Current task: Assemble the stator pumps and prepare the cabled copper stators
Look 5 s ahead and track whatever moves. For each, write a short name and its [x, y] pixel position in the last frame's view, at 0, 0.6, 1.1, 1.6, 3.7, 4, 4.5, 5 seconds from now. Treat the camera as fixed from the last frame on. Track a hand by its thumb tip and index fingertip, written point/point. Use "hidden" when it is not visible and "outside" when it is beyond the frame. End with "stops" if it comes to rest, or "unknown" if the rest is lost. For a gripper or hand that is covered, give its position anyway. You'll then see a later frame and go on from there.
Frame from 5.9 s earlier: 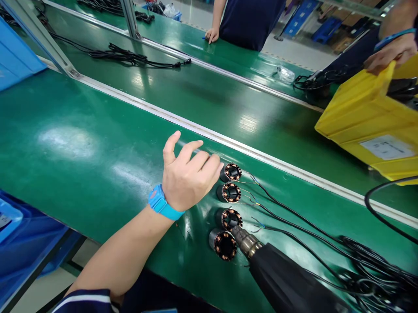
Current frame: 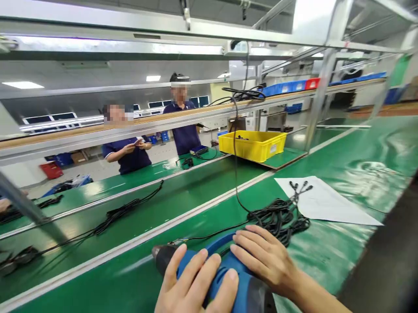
blue heat gun: [216, 278] [184, 105] [165, 109] stops
copper stator with black cable: hidden hidden hidden hidden [86, 237] [86, 237] [106, 225] [109, 221]
copper stator with black cable: hidden hidden hidden hidden [98, 231] [98, 231] [112, 223] [115, 218]
left hand: [224, 287]/[233, 277] [200, 282]/[205, 279] [158, 270]/[156, 257] outside/[187, 276] [170, 237]/[158, 224] [113, 241]/[105, 228] [114, 226]/[110, 221] [116, 226]/[116, 223]
right hand: [250, 263]/[234, 252] [185, 122]/[189, 121] [185, 117]/[187, 112] [233, 291]/[205, 239] unknown

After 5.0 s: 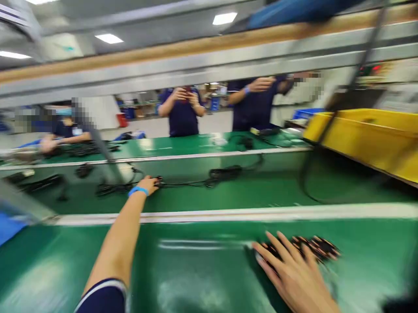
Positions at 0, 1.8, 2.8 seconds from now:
copper stator with black cable: [153, 183] outside outside
copper stator with black cable: [159, 182] outside [144, 312]
left hand: [159, 188]/[159, 184] outside outside

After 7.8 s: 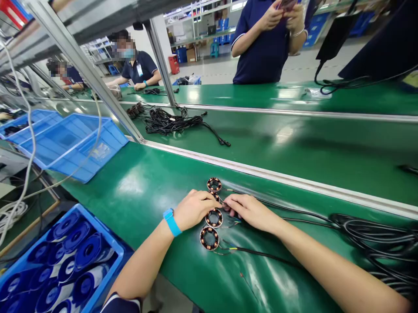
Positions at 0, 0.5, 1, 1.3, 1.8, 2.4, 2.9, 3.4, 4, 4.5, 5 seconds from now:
copper stator with black cable: [209, 238] [209, 238] [209, 238] [209, 238] [214, 238] [219, 238] [245, 255] stops
copper stator with black cable: [214, 218] [214, 218] [214, 218] [214, 218] [216, 218] [224, 222] [246, 222] stops
copper stator with black cable: [216, 200] [215, 201] [214, 200] [214, 200] [216, 202] [229, 204] [243, 211] stops
copper stator with black cable: [214, 185] [214, 185] [216, 183] [216, 184] [215, 185] [248, 201] [270, 215] stops
left hand: [214, 207]/[222, 207] [213, 201]/[222, 198] [216, 191]/[223, 189] [214, 191]/[224, 192] [237, 243]/[218, 192] [238, 256]/[240, 206] [224, 219]/[233, 195] unknown
right hand: [226, 200]/[225, 209] [238, 194]/[234, 196] [229, 183]/[230, 191] [229, 180]/[227, 185] [279, 245]/[282, 206] [320, 296]/[312, 278] outside unknown

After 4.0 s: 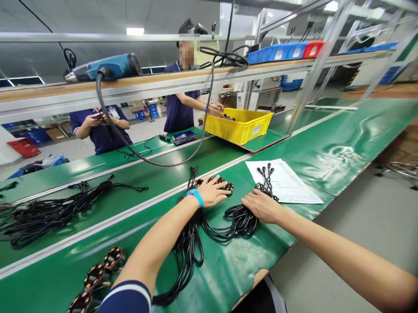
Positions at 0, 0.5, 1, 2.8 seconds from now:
bunch of four cabled copper stators: [217, 184] [220, 176] [225, 180] hidden
left hand: [225, 197]/[230, 192] [234, 176]/[228, 170] [240, 179]/[237, 171] [64, 284]/[53, 278]

